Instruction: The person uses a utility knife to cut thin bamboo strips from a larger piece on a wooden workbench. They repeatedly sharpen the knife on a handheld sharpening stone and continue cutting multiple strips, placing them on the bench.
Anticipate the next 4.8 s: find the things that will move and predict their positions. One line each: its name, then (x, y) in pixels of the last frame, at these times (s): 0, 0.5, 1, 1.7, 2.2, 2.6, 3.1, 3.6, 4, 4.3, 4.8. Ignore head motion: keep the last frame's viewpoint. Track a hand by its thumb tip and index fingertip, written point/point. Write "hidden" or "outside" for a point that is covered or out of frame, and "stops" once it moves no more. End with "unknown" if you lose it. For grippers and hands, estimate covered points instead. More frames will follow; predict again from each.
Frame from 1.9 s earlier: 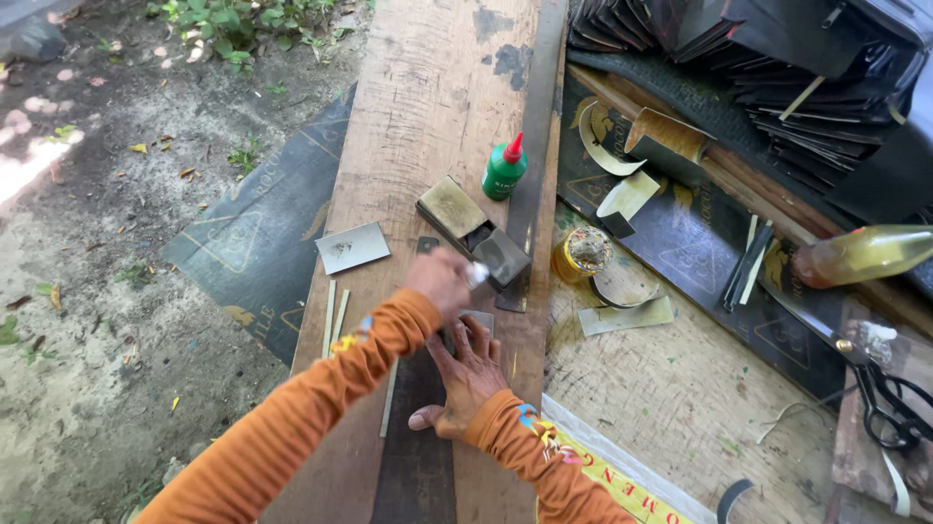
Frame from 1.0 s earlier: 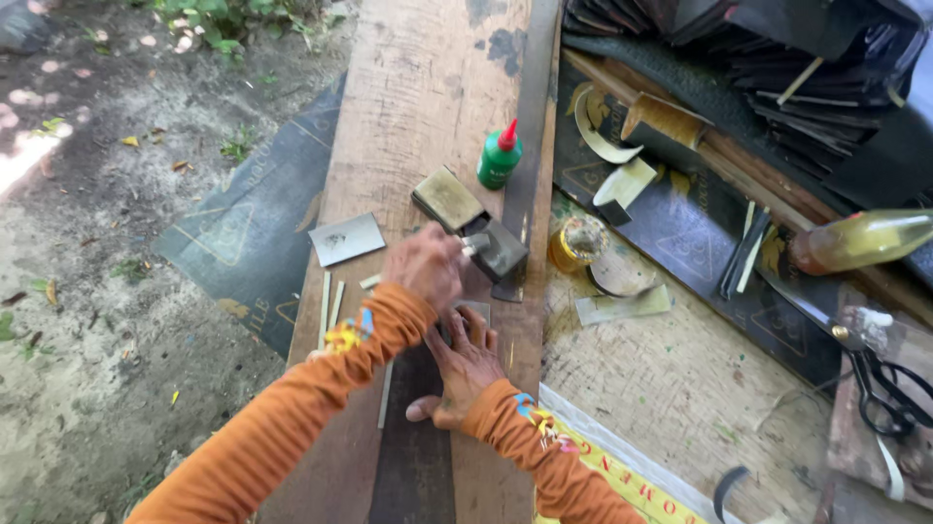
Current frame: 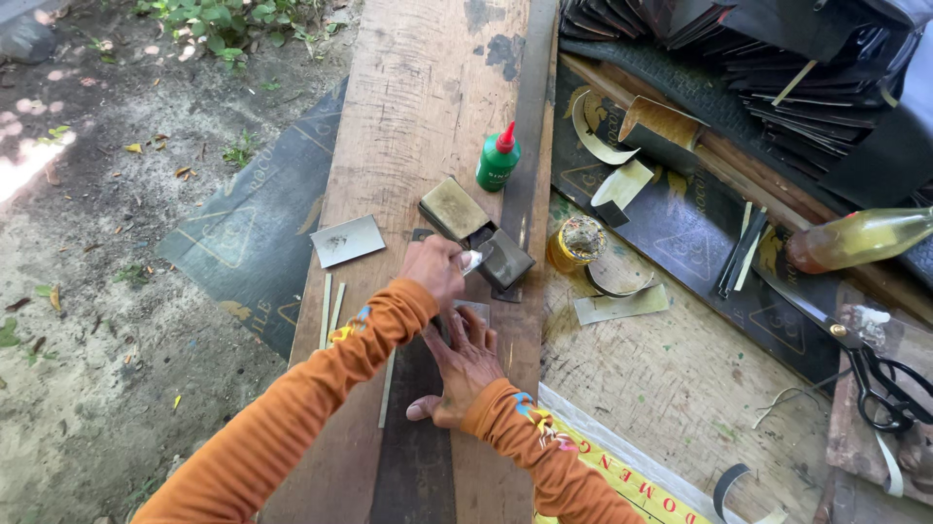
utility knife: (465, 262) (483, 283) (478, 274) (473, 249) (438, 225) (338, 261) (339, 259) (275, 477) outside (365, 467) (395, 316)
left hand: (463, 276)/(465, 276) (473, 273)/(472, 270) (475, 269)/(478, 269) (469, 255)/(463, 259) (428, 235)/(423, 243) (335, 257)/(330, 275) (326, 271)/(328, 268) (305, 472)/(305, 484) (329, 521)/(335, 496) (366, 481)/(376, 463) (397, 317)/(402, 310)
right hand: (415, 414)/(424, 320) (416, 417)/(421, 325) (415, 418)/(422, 321) (413, 415)/(426, 319) (419, 412)/(423, 313) (418, 350)/(386, 246) (419, 347)/(381, 247) (410, 347)/(411, 270) (419, 417)/(414, 315) (414, 420)/(412, 318) (417, 426)/(418, 310)

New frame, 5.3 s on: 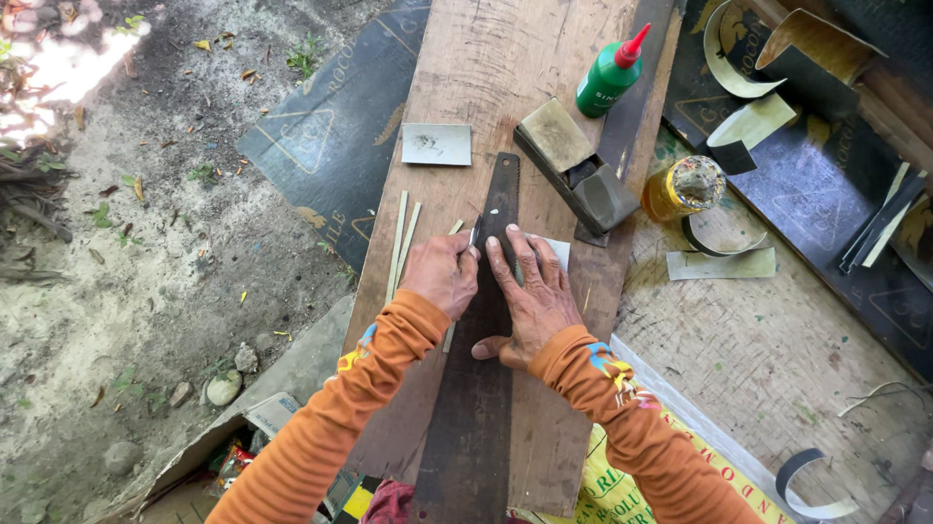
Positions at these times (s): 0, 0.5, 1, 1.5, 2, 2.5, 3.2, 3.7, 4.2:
utility knife: (474, 237) (474, 234) (470, 254) (442, 362) (463, 271) (475, 229) (466, 268) (443, 366) (471, 232)
left hand: (470, 250)/(476, 257) (471, 252)/(465, 240) (464, 268)/(467, 266) (441, 392)/(440, 375) (457, 281)/(465, 264) (468, 242)/(470, 247) (460, 285)/(460, 287) (436, 397)/(437, 383) (465, 246)/(472, 241)

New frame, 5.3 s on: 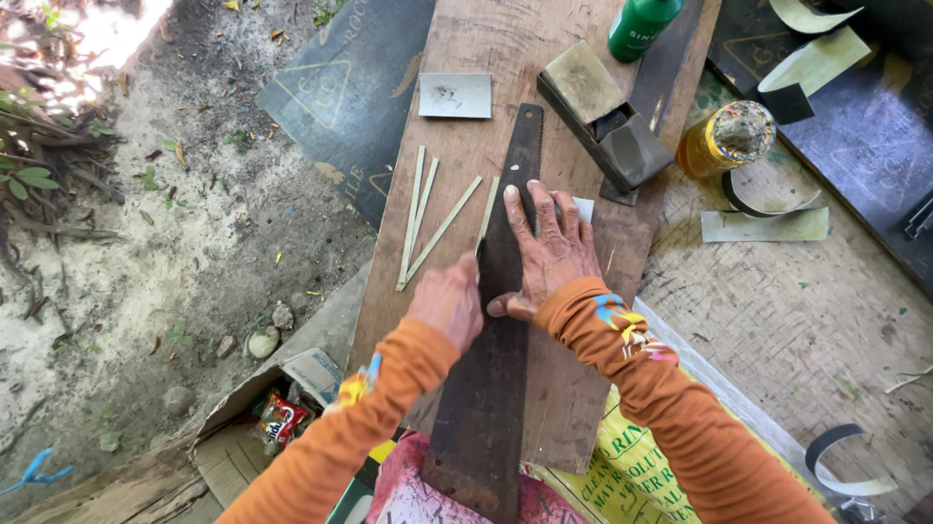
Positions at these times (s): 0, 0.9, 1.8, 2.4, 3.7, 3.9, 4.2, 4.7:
utility knife: (478, 253) (416, 317) (388, 307) (421, 423) (427, 436) (428, 439) (426, 450) (428, 452)
dark saw blade: (496, 298) (496, 298) (496, 298) (500, 302) (514, 301) stops
pale sheet of strip material: (583, 211) (583, 211) (569, 216) (570, 212) (564, 204) (572, 202) (574, 199) (576, 192)
left hand: (472, 276)/(472, 277) (439, 316)/(415, 288) (403, 300)/(395, 309) (445, 427)/(438, 440) (455, 432)/(454, 439) (455, 437)/(453, 447) (453, 443)/(450, 449) (456, 449)/(448, 455)
right hand: (496, 313)/(512, 187) (506, 320)/(492, 190) (493, 280)/(519, 205) (501, 251)/(518, 193) (529, 228)/(531, 182) (525, 229)/(527, 182) stops

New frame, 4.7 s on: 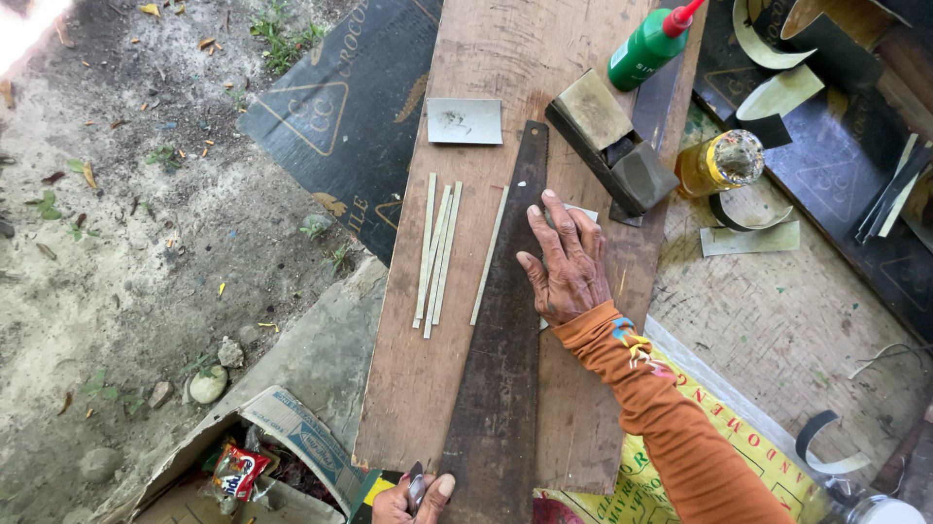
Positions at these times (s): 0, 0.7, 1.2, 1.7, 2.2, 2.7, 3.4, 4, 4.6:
utility knife: (415, 488) (418, 488) (416, 487) (415, 487) (414, 486) (412, 485) (394, 439) (501, 200) (501, 199)
left hand: (446, 481)/(436, 488) (452, 485)/(437, 494) (448, 483)/(442, 492) (445, 481)/(440, 487) (444, 478)/(438, 491) (442, 479)/(438, 490) (398, 395)/(394, 351) (503, 208)/(508, 222) (497, 208)/(499, 231)
right hand: (522, 253)/(534, 209) (525, 254)/(533, 210) (522, 254)/(532, 209) (522, 254)/(531, 210) (522, 254)/(526, 202) (522, 254)/(526, 203) (494, 319)/(522, 204) (502, 327)/(524, 204) (502, 326)/(522, 203)

